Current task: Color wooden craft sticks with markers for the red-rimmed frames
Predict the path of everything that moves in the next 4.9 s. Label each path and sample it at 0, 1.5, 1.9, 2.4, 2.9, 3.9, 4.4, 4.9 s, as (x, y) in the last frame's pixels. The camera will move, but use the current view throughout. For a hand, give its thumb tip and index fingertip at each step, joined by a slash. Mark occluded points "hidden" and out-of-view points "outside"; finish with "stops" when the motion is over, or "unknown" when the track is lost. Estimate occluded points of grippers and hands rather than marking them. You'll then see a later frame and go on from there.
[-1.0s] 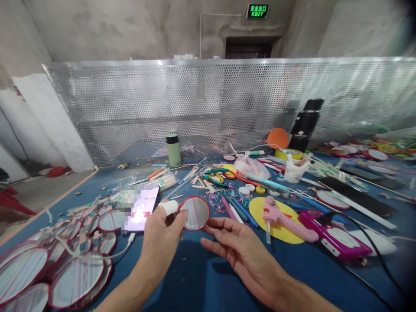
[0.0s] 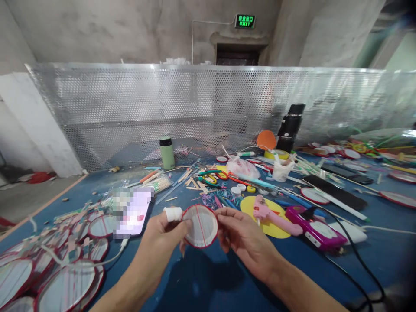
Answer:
small round red-rimmed frame: (200, 226) (196, 234) (202, 225) (198, 232) (197, 230) (185, 225) stops
left hand: (194, 221)/(190, 233) (194, 227)/(189, 235) (193, 227)/(190, 236) (193, 229)/(188, 236) (195, 230)/(188, 232) (174, 218)/(173, 213) (180, 218)/(176, 226) (199, 239)/(203, 237)
right hand: (215, 217)/(214, 220) (203, 228)/(207, 241) (208, 223)/(212, 235) (208, 229)/(206, 216) (223, 222)/(219, 211) (197, 279)/(202, 265) (232, 240)/(236, 251) (222, 171)/(220, 174)

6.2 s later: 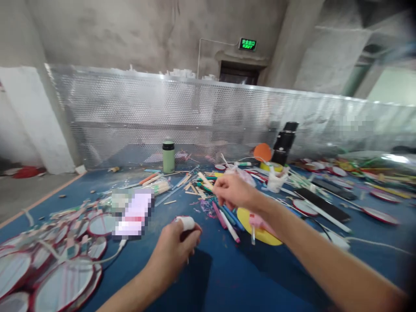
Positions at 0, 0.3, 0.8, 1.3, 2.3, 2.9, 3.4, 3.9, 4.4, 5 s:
wooden craft stick: (207, 183) (200, 228) (203, 242) (202, 243) (202, 243) (201, 243) (200, 239) (200, 241) (209, 252) (212, 253)
pink marker: (218, 214) (218, 214) (218, 214) (218, 214) (218, 214) (220, 209) (233, 202) (267, 187) (246, 239) (243, 243)
left hand: (203, 231)/(203, 235) (209, 232)/(206, 238) (213, 235)/(208, 245) (211, 235)/(206, 246) (212, 236)/(206, 247) (209, 237)/(204, 248) (209, 232)/(204, 240) (210, 232)/(204, 243) (223, 246)/(216, 256) (224, 243)/(220, 261)
right hand: (215, 195)/(217, 201) (204, 253)/(206, 264) (265, 194)/(264, 204) (221, 204)/(223, 209) (230, 199)/(231, 206) (221, 209)/(222, 212) (228, 195)/(219, 191) (251, 184)/(250, 186) (229, 230)/(223, 232) (226, 238)/(221, 239)

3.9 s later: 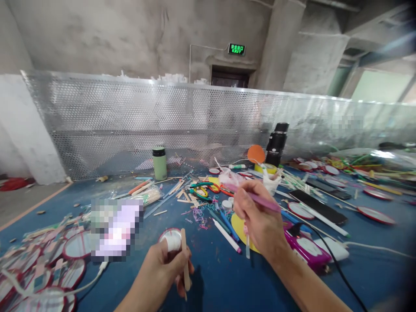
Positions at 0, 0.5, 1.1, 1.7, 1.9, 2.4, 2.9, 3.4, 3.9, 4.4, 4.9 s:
wooden craft stick: (185, 259) (195, 272) (198, 273) stops
pink marker: (252, 197) (235, 261) (231, 267) stops
left hand: (197, 247)/(191, 260) (211, 265)/(203, 276) (211, 260)/(207, 282) (209, 264)/(206, 282) (209, 265)/(206, 283) (209, 266)/(204, 283) (210, 266)/(205, 283) (210, 264)/(206, 282) (210, 268)/(205, 286) (210, 267)/(205, 285) (209, 263)/(206, 283)
right hand: (238, 192)/(238, 193) (215, 246)/(209, 248) (213, 256)/(206, 258) (214, 257)/(206, 255) (213, 259)/(205, 257) stops

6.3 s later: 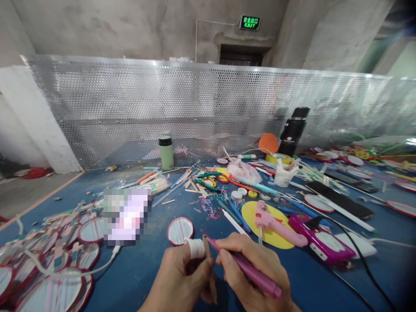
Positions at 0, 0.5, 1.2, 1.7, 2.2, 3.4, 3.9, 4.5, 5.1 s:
wooden craft stick: (211, 268) (211, 268) (210, 267) (225, 306) outside outside outside stops
pink marker: (245, 266) (246, 264) (246, 264) (283, 310) outside outside outside outside outside
left hand: (221, 254)/(218, 274) (222, 255)/(219, 276) (221, 252)/(218, 274) (239, 286)/(233, 307) outside outside outside outside outside
right hand: (226, 252)/(218, 252) (226, 251)/(219, 251) (228, 252)/(219, 251) (252, 286)/(243, 285) outside (257, 311)/(247, 311) outside outside outside

